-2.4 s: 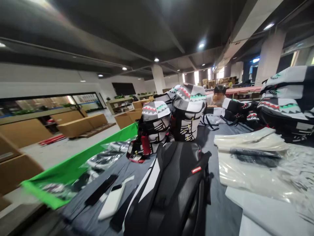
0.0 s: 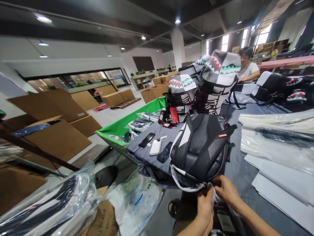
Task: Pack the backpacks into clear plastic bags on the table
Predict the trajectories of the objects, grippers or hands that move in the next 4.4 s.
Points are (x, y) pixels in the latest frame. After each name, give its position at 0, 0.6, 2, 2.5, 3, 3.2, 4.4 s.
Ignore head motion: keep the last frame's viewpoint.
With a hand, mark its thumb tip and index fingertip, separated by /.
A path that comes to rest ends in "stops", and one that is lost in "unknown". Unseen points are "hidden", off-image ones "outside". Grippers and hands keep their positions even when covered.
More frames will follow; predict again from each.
black and white backpack: (201, 147) (205, 145) (217, 158) (209, 151) (207, 146) (204, 147) (211, 153)
left hand: (211, 186)/(209, 184) (211, 188)/(210, 184) (191, 133)/(187, 130) (172, 126)/(171, 129) unknown
right hand: (213, 186)/(211, 183) (210, 183)/(214, 189) unknown

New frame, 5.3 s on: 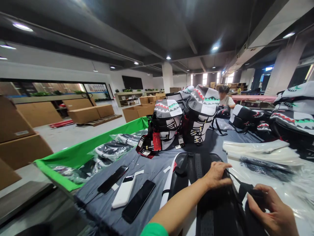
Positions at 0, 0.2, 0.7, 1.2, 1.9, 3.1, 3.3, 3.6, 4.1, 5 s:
black and white backpack: (206, 200) (211, 202) (212, 204) (204, 196) (203, 216) (208, 205) (209, 201) (205, 194) (209, 205) (208, 201)
left hand: (235, 183)/(237, 169) (250, 184)/(256, 181) (235, 210)/(235, 220) unknown
right hand: (246, 195)/(251, 192) (253, 184)/(259, 180) (242, 155)/(243, 158) (203, 155)/(207, 153) (210, 178)/(209, 172) (219, 168)/(213, 160) (213, 165)/(211, 160) (185, 160)/(187, 156) (202, 186)/(199, 179) outside

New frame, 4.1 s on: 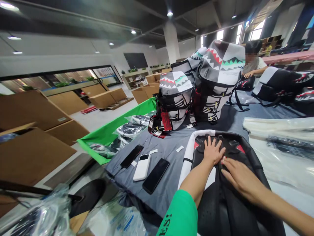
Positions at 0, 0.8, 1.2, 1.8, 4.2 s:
black and white backpack: (226, 184) (226, 182) (222, 178) (226, 189) (233, 214)
left hand: (223, 147)/(221, 139) (229, 194)/(225, 186) (226, 187)/(230, 173) (243, 217)/(236, 189) (208, 191)/(198, 201)
right hand: (219, 167)/(215, 159) (223, 221)/(221, 218) (223, 235)/(220, 230) (230, 167)/(227, 156) (224, 199)/(231, 203)

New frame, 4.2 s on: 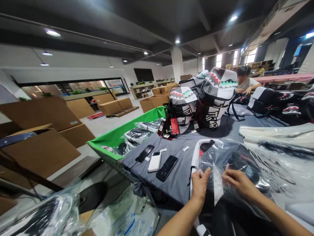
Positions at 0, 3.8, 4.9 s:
black and white backpack: (228, 187) (232, 182) (227, 157)
clear plastic bag: (243, 177) (234, 186) (223, 167)
left hand: (210, 168)/(203, 181) (205, 190)/(203, 197) outside
right hand: (222, 175)/(227, 182) (270, 204)/(267, 210) outside/(274, 235)

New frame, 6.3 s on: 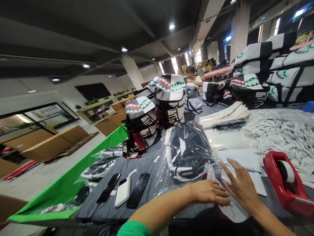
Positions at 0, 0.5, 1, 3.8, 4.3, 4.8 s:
black and white backpack: (189, 152) (189, 152) (188, 148) (194, 160) stops
clear plastic bag: (186, 163) (193, 157) (192, 156) (197, 171) (197, 170) (194, 168)
left hand: (223, 204)/(229, 205) (218, 152)/(218, 149) (216, 144)/(209, 136) (149, 222)/(157, 224) (152, 235)/(159, 225) (151, 202)/(158, 207)
right hand: (227, 176)/(222, 166) (237, 151)/(234, 150) (237, 165)/(238, 158) unknown

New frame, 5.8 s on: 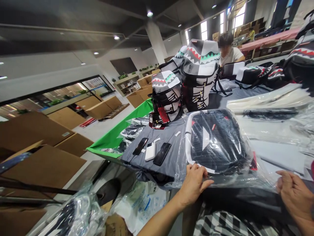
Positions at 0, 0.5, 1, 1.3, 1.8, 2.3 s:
clear plastic bag: (218, 149) (219, 149) (217, 149) (219, 148) (216, 152) (210, 151)
left hand: (213, 182)/(207, 177) (210, 176)/(207, 177) (211, 178)/(207, 178) (211, 171)/(209, 174) stops

